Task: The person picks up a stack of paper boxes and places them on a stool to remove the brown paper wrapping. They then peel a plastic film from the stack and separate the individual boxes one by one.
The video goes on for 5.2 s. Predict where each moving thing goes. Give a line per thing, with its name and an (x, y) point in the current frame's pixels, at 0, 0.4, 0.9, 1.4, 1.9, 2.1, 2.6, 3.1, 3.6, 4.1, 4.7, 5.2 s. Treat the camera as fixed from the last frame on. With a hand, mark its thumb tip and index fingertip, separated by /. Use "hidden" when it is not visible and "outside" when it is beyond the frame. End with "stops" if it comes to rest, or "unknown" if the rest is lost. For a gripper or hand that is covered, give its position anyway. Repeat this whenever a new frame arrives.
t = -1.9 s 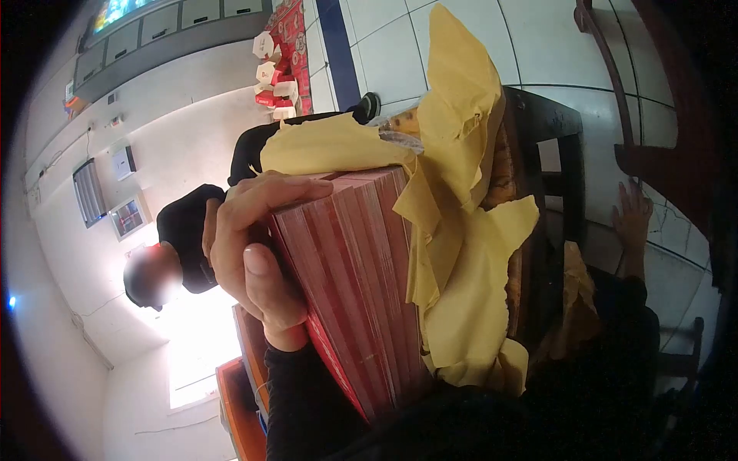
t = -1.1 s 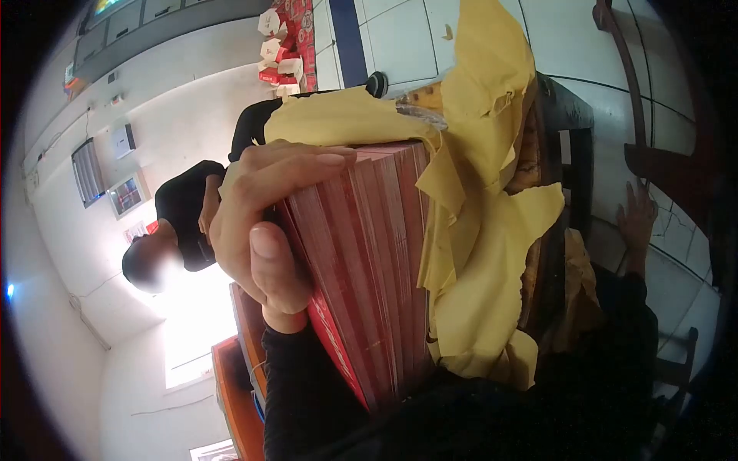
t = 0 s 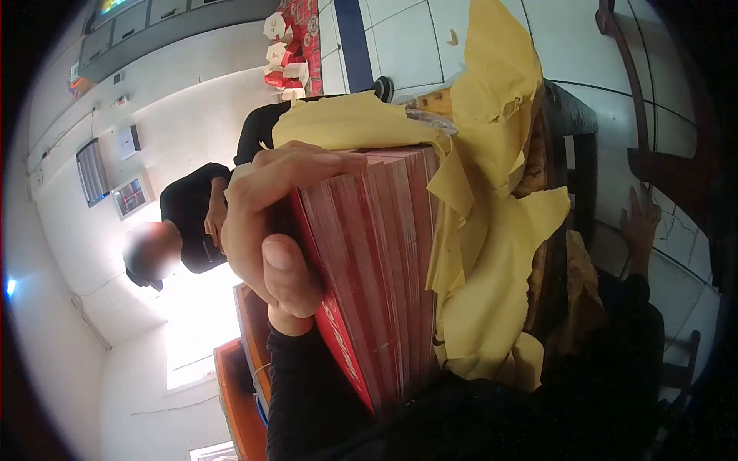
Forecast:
stack of flat red and cream paper boxes: (371, 267) (371, 267) (371, 267) (371, 267) (371, 267) (366, 278) (370, 274) (385, 282) (390, 276) (359, 253) stops
left hand: (264, 266)/(312, 160) (262, 254)/(313, 167) (267, 248)/(310, 168) (276, 249)/(323, 137) (301, 231)/(342, 129) (302, 213)/(318, 116) (275, 223)/(252, 135) (343, 199)/(355, 159) (346, 191)/(373, 160) (334, 183)/(360, 135) (205, 197)/(271, 150) (188, 209)/(236, 156)

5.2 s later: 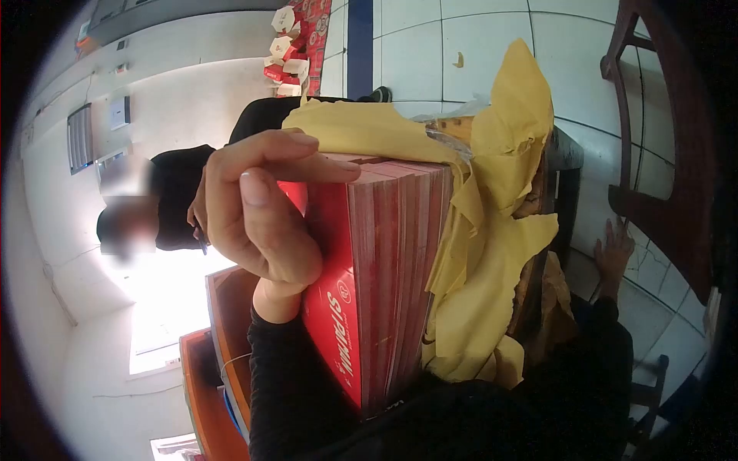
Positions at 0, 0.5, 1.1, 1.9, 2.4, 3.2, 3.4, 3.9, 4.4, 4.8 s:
torn brown paper wrapping: (487, 230) (487, 230) (487, 230) (487, 230) (487, 230) (487, 230) (487, 230) (361, 118) (358, 122) (350, 114)
left hand: (234, 180)/(286, 138) (287, 174)/(311, 152) (323, 410)/(314, 375) (312, 339)/(287, 324) (315, 366)/(309, 347) (296, 302)/(283, 291) (307, 304)/(291, 281) (308, 301)/(297, 271) (313, 290)/(302, 269) (317, 286)/(303, 280)
right hand: (602, 241)/(610, 219) (602, 242)/(610, 220) (602, 238)/(609, 219) outside (295, 388)/(291, 368) (262, 314)/(265, 304) (271, 310)/(277, 293) (263, 323)/(279, 294) (275, 327)/(287, 294) (291, 334)/(298, 303)

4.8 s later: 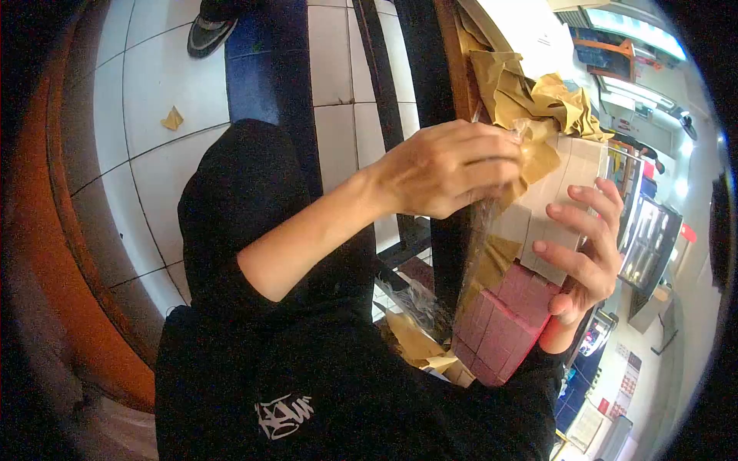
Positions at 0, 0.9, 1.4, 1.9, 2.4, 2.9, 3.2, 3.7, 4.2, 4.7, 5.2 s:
torn brown paper wrapping: (533, 144) (535, 161) (541, 132) (531, 132) (513, 137) (528, 133) (529, 138) (518, 157) (509, 153) (509, 160) (510, 163)
left hand: (498, 194)/(527, 178) (504, 213)/(546, 157) (495, 155)/(508, 164) (478, 176)/(487, 182) (467, 167)/(495, 178) (491, 167)/(492, 178) (461, 176)/(479, 184) (464, 232)/(480, 233) (456, 201)/(461, 202) (449, 205)/(468, 214) (455, 203)/(468, 213)
right hand: (542, 325)/(540, 241) (558, 326)/(544, 239) (552, 324)/(545, 237) (553, 320)/(545, 233) (555, 328)/(550, 239) (559, 329)/(553, 241) (555, 322)/(556, 242) (555, 318)/(556, 237) (549, 310)/(552, 231) (540, 312)/(550, 228) (540, 307)/(550, 228)

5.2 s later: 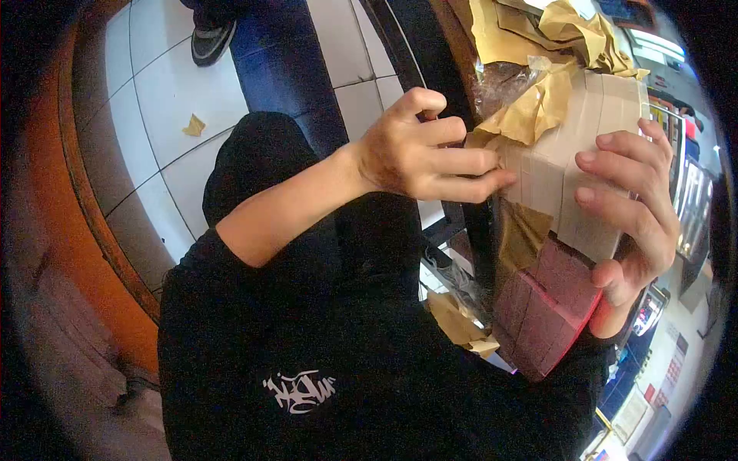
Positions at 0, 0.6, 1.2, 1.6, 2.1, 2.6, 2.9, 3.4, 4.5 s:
torn brown paper wrapping: (530, 113) (536, 109) (531, 109) (531, 109) (534, 109) (473, 191) stops
left hand: (477, 169)/(492, 179) (471, 167)/(482, 172) (485, 232)/(513, 245) (504, 231)/(514, 235) (476, 214)/(483, 215) (466, 212)/(503, 202) (460, 212)/(506, 205) (454, 213)/(500, 198) (470, 314)/(494, 325)
right hand: (577, 301)/(590, 193) (579, 282)/(586, 180) (577, 281)/(588, 180) (576, 282)/(588, 178) (577, 276)/(591, 175) (603, 262)/(604, 165) (621, 259)/(615, 163) (622, 255)/(618, 156) (585, 237)/(579, 170)

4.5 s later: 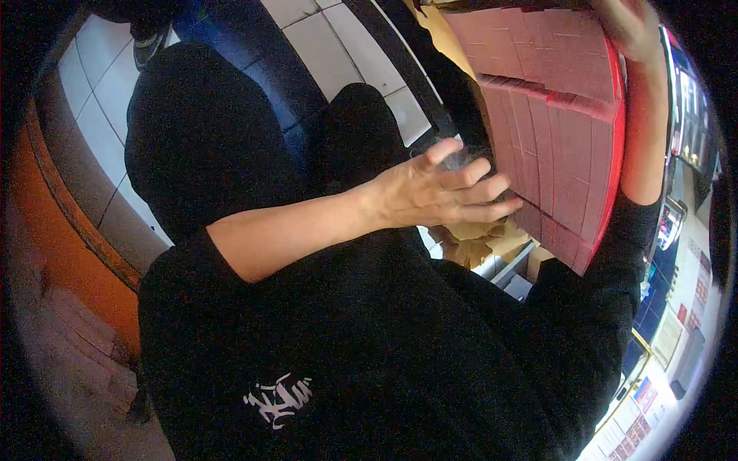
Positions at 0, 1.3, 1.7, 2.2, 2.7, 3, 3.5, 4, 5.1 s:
left hand: (480, 197)/(514, 202) (452, 156)/(493, 104) (454, 144)/(510, 115) (440, 159)/(488, 115) (442, 152)/(486, 129) (449, 149)/(469, 128) (397, 166)/(393, 153) unknown

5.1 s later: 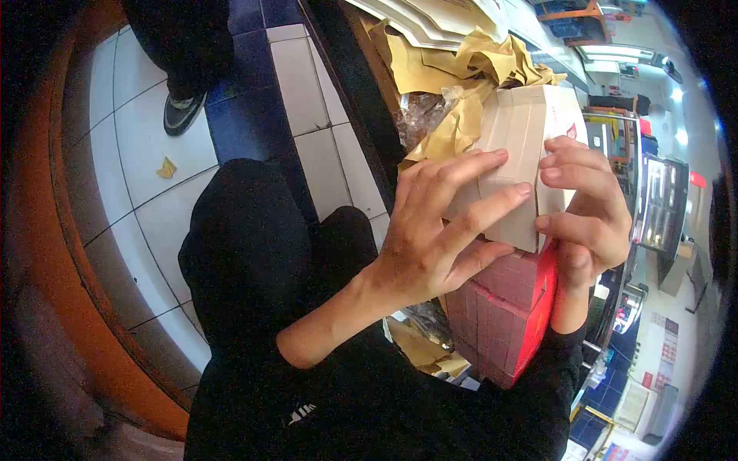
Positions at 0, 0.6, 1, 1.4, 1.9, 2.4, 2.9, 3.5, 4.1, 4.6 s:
right hand: (554, 258)/(541, 214) (535, 226)/(553, 152) (559, 226)/(562, 198) (531, 227)/(567, 214) (535, 223)/(564, 216) (546, 223)/(565, 207) (535, 220)/(564, 208) (536, 218)/(561, 210) (540, 225)/(558, 203) (534, 216)/(558, 202)

